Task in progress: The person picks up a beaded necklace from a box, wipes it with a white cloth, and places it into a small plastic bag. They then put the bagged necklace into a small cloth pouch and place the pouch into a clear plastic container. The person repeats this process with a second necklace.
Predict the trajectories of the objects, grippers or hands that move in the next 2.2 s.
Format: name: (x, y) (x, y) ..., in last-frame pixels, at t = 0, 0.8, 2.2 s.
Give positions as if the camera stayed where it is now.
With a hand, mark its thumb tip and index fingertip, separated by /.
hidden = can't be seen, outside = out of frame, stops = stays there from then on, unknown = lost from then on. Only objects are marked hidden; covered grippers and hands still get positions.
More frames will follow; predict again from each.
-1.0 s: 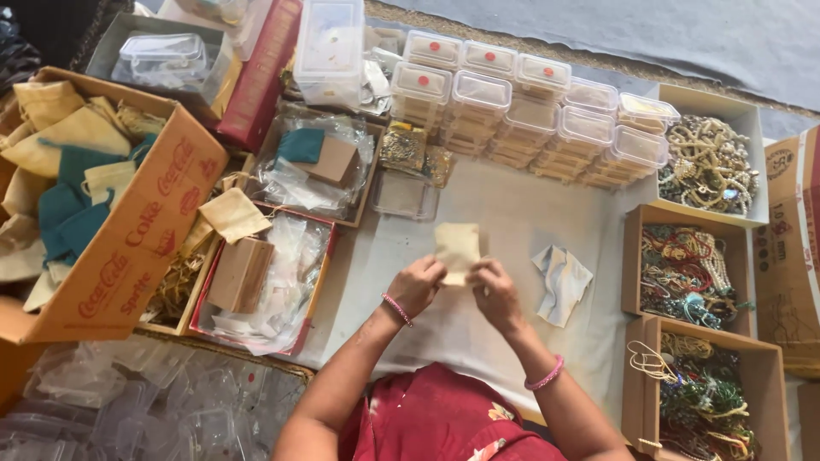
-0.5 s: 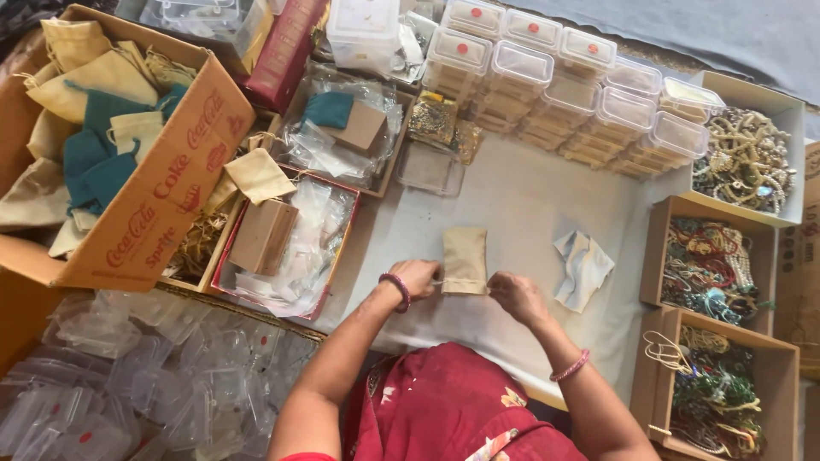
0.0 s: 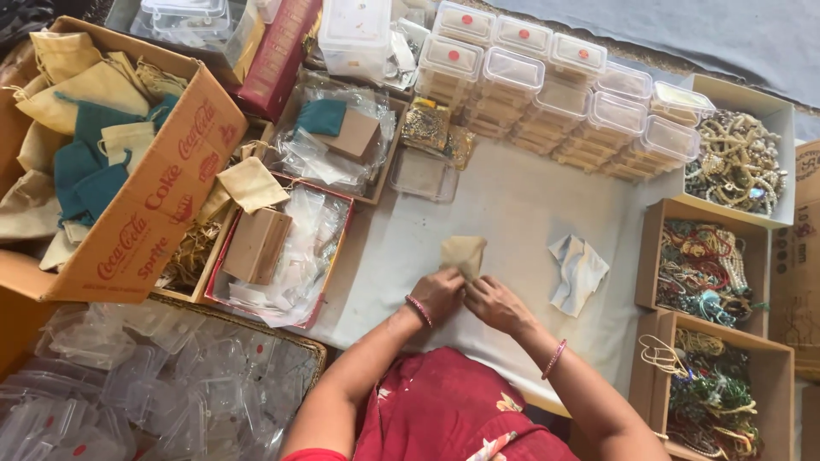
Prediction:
left hand: (461, 289)/(460, 286) (452, 288)/(455, 279) (461, 276)/(454, 258)
right hand: (472, 301)/(470, 295) (458, 294)/(451, 260) (469, 270)/(473, 264)

